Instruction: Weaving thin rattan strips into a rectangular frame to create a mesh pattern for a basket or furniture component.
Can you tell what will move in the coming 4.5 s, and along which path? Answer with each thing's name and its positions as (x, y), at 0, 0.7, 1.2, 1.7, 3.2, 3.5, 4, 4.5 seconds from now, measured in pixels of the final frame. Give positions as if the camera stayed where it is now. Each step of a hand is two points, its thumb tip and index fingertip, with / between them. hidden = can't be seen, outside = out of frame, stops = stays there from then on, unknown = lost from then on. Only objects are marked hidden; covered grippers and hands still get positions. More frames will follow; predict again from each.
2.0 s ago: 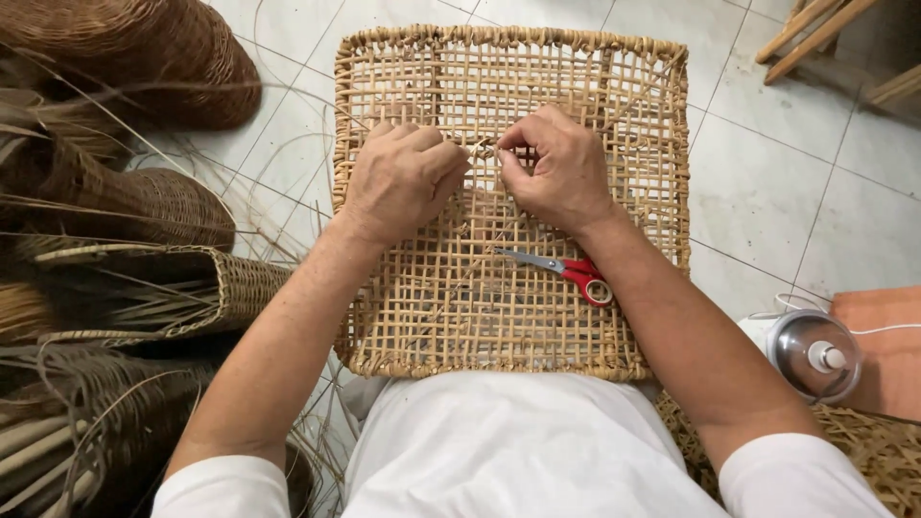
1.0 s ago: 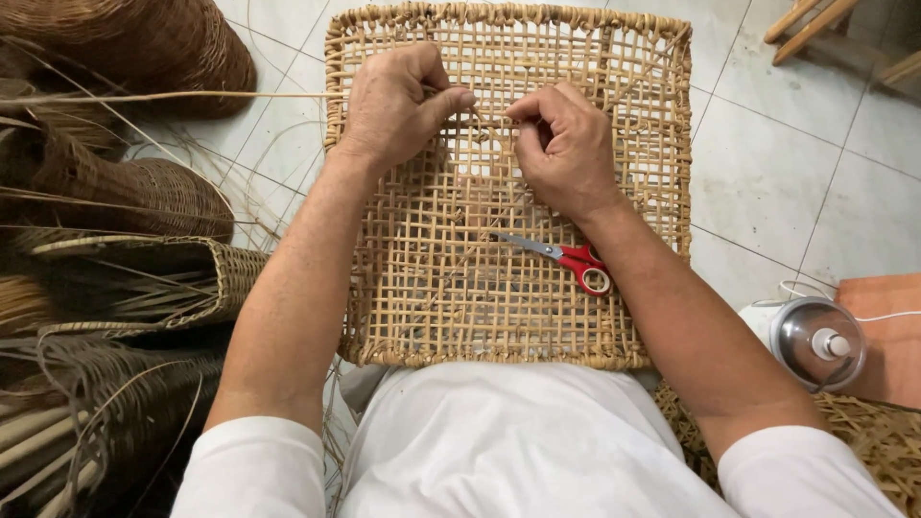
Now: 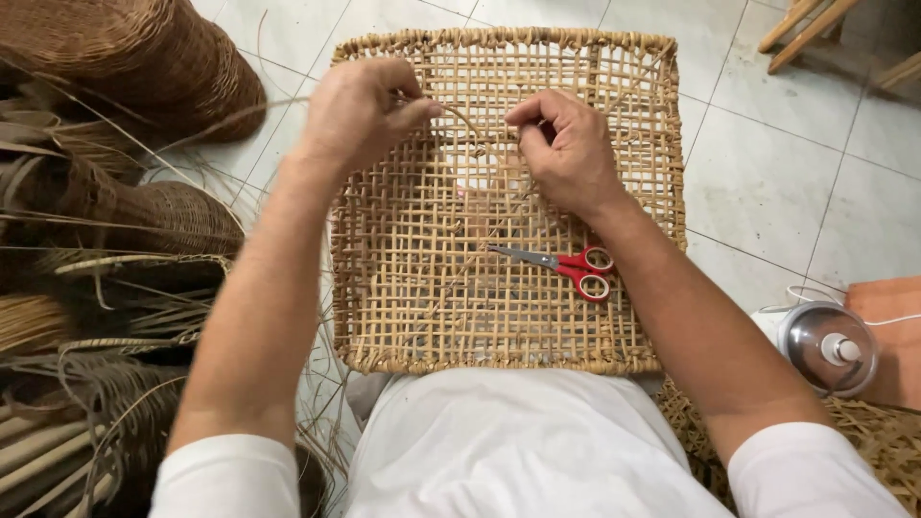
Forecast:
thin rattan strip: (295, 101) (336, 29) (470, 18) (652, 16) (731, 185) (669, 212) (657, 209) (631, 174)
right hand: (527, 131)/(510, 131) (378, 77)/(358, 67) (471, 64)/(460, 13) (562, 41)/(565, 18) (629, 86)/(630, 78) (587, 124)/(592, 109) (565, 130)/(563, 122) (526, 106)/(527, 104)

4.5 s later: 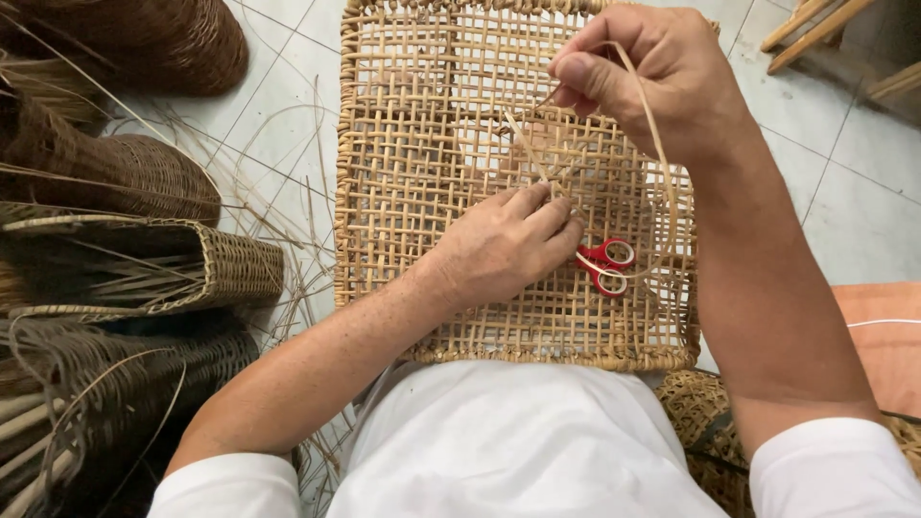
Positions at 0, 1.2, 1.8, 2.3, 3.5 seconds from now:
thin rattan strip: (659, 151) (650, 138) (646, 135) (655, 174) (613, 229)
left hand: (558, 243)/(571, 219) (565, 236)/(579, 210) (567, 237)/(582, 210) (565, 230)/(568, 221) (475, 107)/(485, 103)
right hand: (558, 71)/(558, 69) (551, 18)/(546, 45) (553, 17)/(550, 34) (540, 82)/(544, 101) (510, 159)/(505, 151)

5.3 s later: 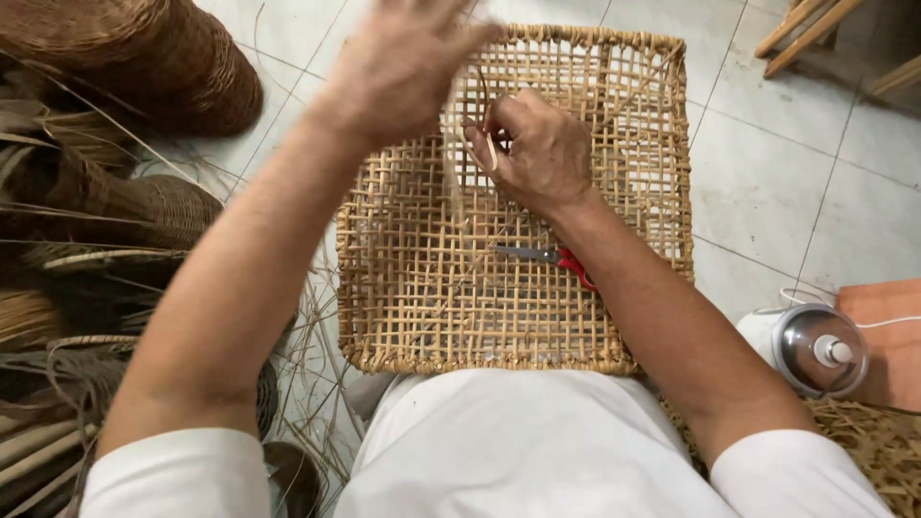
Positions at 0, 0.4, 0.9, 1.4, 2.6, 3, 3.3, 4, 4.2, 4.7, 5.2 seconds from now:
thin rattan strip: (486, 122) (498, 123) (546, 92) (436, 44) (477, 45) (452, 41) (395, 17) (536, 58) (427, 33) (368, 66) (334, 128)
right hand: (481, 119)/(502, 138) (484, 121)/(499, 136) (487, 125)/(493, 127) (478, 127)/(500, 143) (470, 127)/(493, 143) (494, 118)/(493, 124) (500, 128)/(491, 134) (501, 127)/(487, 126) (515, 121)/(501, 119) (490, 126)/(495, 133) (496, 123)/(499, 127)

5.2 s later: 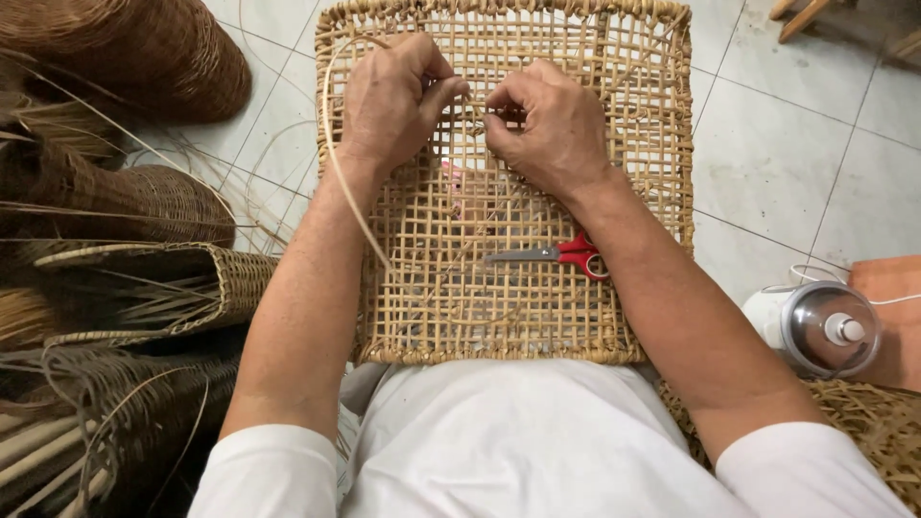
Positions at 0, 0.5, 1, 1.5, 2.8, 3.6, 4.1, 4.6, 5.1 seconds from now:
thin rattan strip: (327, 115) (300, 121) (300, 122) (310, 115) (299, 113) (300, 108) (305, 111) (317, 106) (328, 107)
right hand: (497, 108)/(500, 112) (533, 91)/(526, 82) (528, 96)/(518, 89) (526, 94)/(514, 92) (501, 150)/(495, 137) stops

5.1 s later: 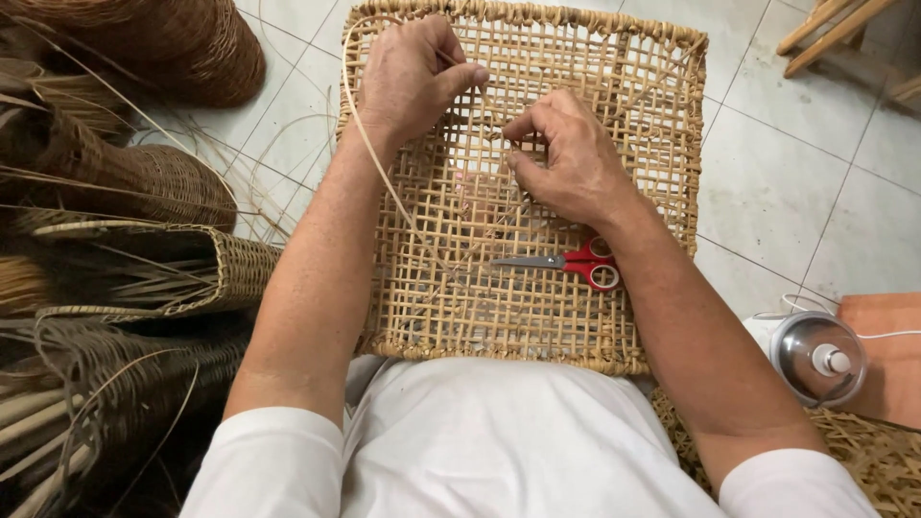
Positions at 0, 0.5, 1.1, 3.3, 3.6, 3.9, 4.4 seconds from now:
thin rattan strip: (350, 98) (345, 100) (351, 64) (529, 30) (539, 24) (551, 16) (567, 83)
left hand: (479, 67)/(457, 73) (483, 65)/(458, 73) (479, 43)/(450, 44) outside/(382, 5) (405, 36)/(405, 48) (350, 53)/(348, 64) (498, 13)/(491, 42)
right hand: (515, 153)/(515, 142) (516, 155)/(516, 144) (520, 155)/(519, 144) (615, 106)/(601, 87) (627, 83)/(615, 62) (646, 74)/(632, 60) (497, 46)/outside

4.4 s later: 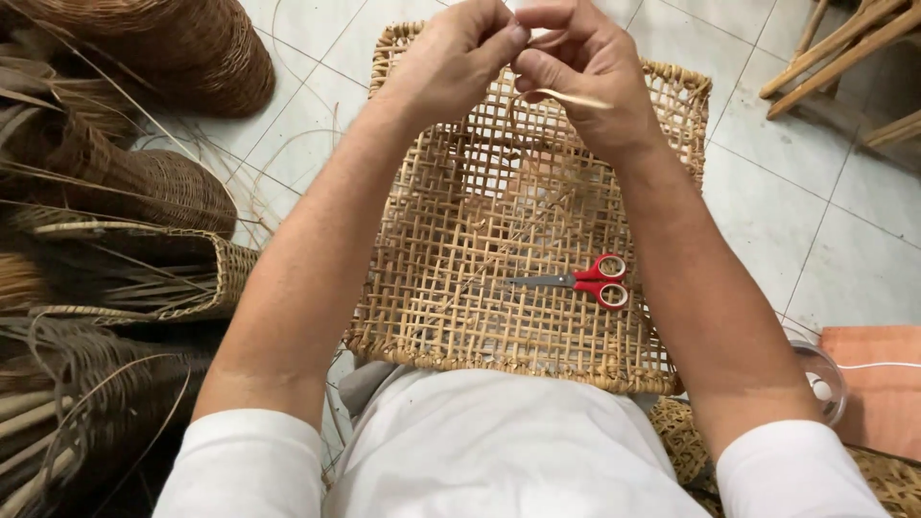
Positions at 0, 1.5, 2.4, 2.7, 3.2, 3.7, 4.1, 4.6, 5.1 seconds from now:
thin rattan strip: (583, 101) (687, 199) (660, 199) (656, 202) (652, 194) (592, 165) (551, 172) (550, 171) (607, 188)
left hand: (520, 32)/(512, 58) (553, 247)/(565, 223) (566, 254)/(580, 233) stops
right hand: (520, 62)/(519, 19) (611, 128)/(611, 118) (602, 127)/(599, 114) (602, 125)/(600, 113) (597, 124)/(599, 114) (562, 97)/(564, 99) (552, 84)/(566, 100) (511, 96)/(529, 102) (567, 116)/(566, 123)

